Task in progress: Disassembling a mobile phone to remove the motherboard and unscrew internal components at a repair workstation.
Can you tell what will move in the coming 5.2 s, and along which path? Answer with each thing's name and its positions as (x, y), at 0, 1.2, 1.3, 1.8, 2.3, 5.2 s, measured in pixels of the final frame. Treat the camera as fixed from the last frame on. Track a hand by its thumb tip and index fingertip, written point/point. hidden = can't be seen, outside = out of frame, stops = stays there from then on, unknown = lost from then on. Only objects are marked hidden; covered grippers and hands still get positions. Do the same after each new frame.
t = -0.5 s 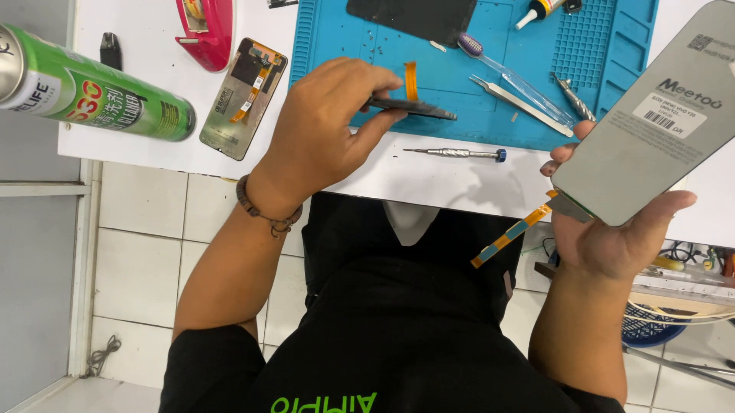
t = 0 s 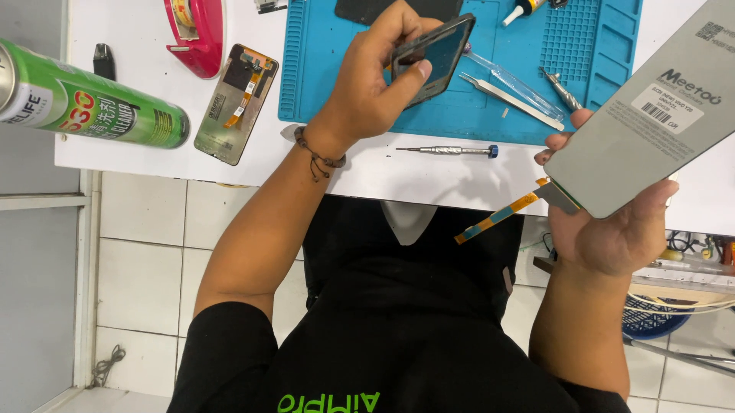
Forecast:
phone chassis without screen: (432, 60) (370, 121) (372, 125) (377, 137) (373, 138) (296, 163)
grey replacement screen with orange flex cable: (657, 112) (651, 146) (648, 146) (646, 157) (632, 155) outside
left hand: (425, 65)/(408, 60) (300, 111)/(348, 39) (301, 121)/(349, 43) (305, 138)/(350, 50) (300, 140)/(344, 55) (223, 130)/(291, 88)
right hand: (669, 187)/(632, 106) (694, 196)/(687, 101) (687, 195)/(684, 103) (689, 206)/(689, 111) (662, 207)/(674, 120) unknown

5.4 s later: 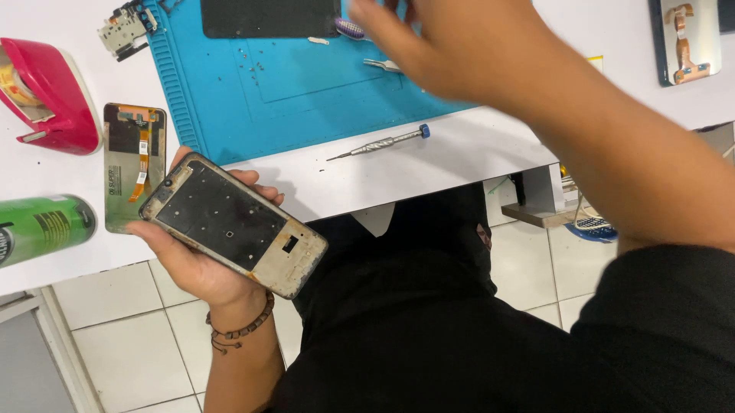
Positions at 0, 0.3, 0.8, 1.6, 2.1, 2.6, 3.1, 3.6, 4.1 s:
phone chassis without screen: (234, 225) (293, 218) (314, 231) (352, 221) (359, 227) (355, 230) (374, 254) (436, 213) (440, 176)
left hand: (136, 228)/(194, 151) (210, 216)/(258, 144) (255, 268)/(269, 180) (306, 245)/(363, 179) (320, 255)/(339, 168) (316, 257)/(334, 170) (346, 332)/(339, 212) (337, 213)/(389, 161) (363, 169)/(388, 122)
right hand: (362, 12)/(389, 26) (425, 242)/(419, 181) (358, 279)/(356, 206) (406, 217)/(410, 213) (403, 208)/(411, 198) (399, 208)/(403, 199) (402, 297)/(413, 222) (466, 237)/(470, 192) (468, 194)/(474, 160)

